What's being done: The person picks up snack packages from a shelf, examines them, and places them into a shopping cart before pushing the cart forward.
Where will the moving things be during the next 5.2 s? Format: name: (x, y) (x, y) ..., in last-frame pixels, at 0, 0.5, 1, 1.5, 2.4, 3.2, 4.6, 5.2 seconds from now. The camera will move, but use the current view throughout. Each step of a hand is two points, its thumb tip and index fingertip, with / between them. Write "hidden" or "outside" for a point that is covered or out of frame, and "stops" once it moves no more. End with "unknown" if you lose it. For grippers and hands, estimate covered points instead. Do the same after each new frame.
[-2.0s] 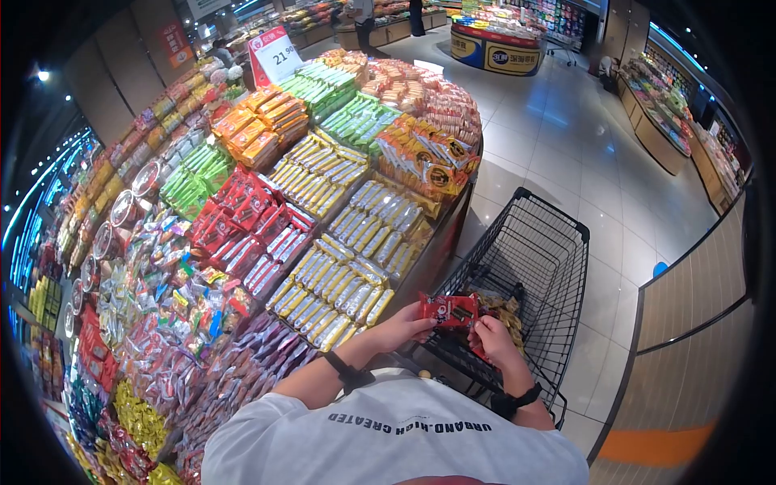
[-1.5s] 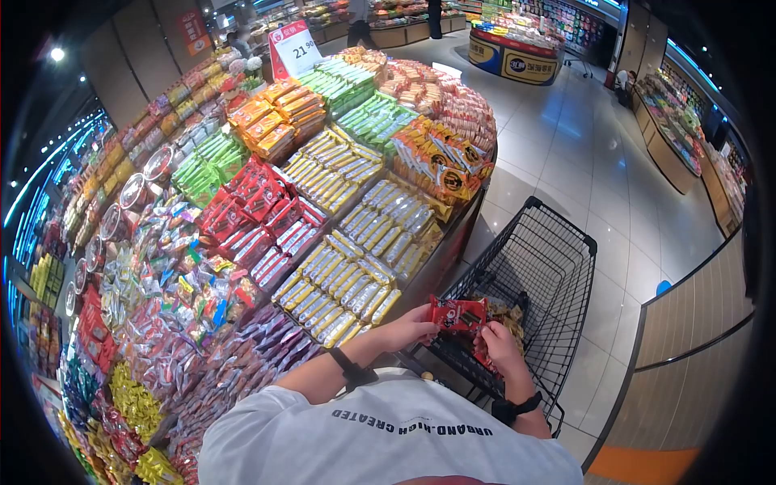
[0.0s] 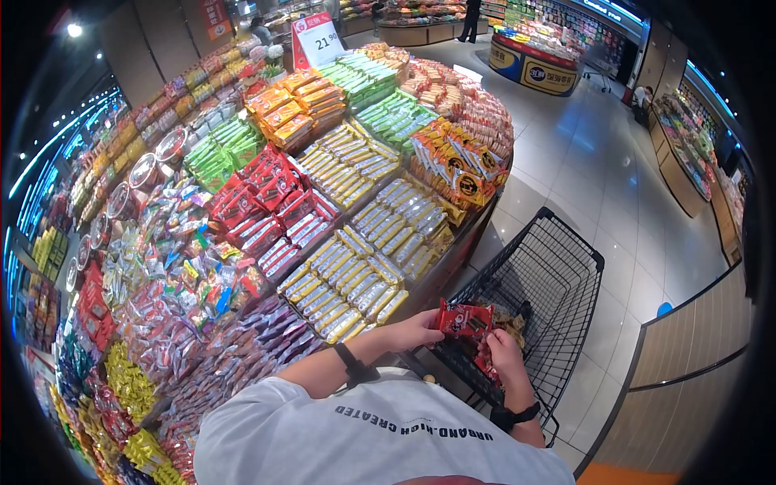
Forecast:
red snack package: (466, 320) (466, 318) (467, 317) (467, 317) (467, 317) (522, 321) (507, 355) (502, 357)
left hand: (446, 338)/(458, 321) (445, 337)/(459, 321) (445, 335)/(460, 319) (445, 335)/(459, 318) (445, 335)/(459, 319) (451, 330)/(450, 331) (446, 326)/(448, 316) (291, 232)/(286, 233)
right hand: (489, 334)/(483, 341) (489, 332)/(483, 340) (489, 332)/(483, 340) (489, 332)/(483, 340) (489, 332)/(483, 340) (534, 320)/(529, 325) (509, 344)/(506, 351) (507, 312)/(502, 318)

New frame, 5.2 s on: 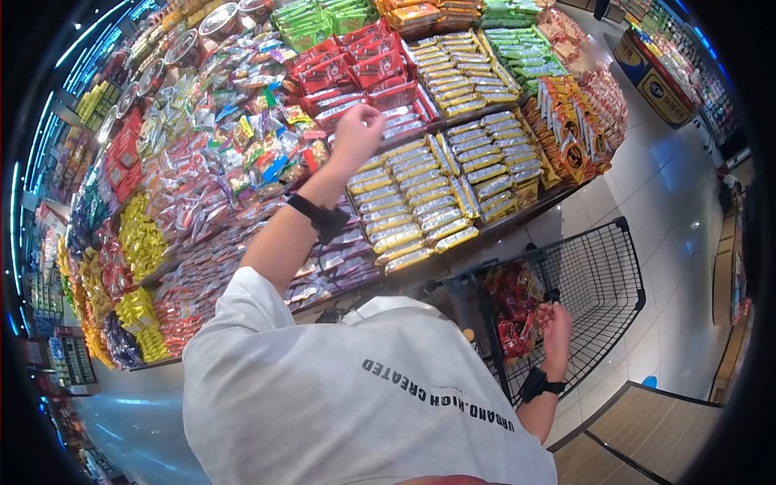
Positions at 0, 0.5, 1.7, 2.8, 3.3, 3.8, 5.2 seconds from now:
red snack package: hidden (343, 78) (534, 262) (561, 306) (562, 308) (560, 313) (563, 316)
left hand: (385, 118)/(378, 118) (362, 71)/(338, 71) (514, 244)/(514, 242) (551, 303)/(552, 286) (551, 302)/(555, 283) (554, 307)/(560, 287) (551, 297)/(539, 296)
right hand: (558, 303)/(551, 307) (557, 297)/(548, 300) (570, 305)/(561, 306) (581, 320)/(576, 318) stops

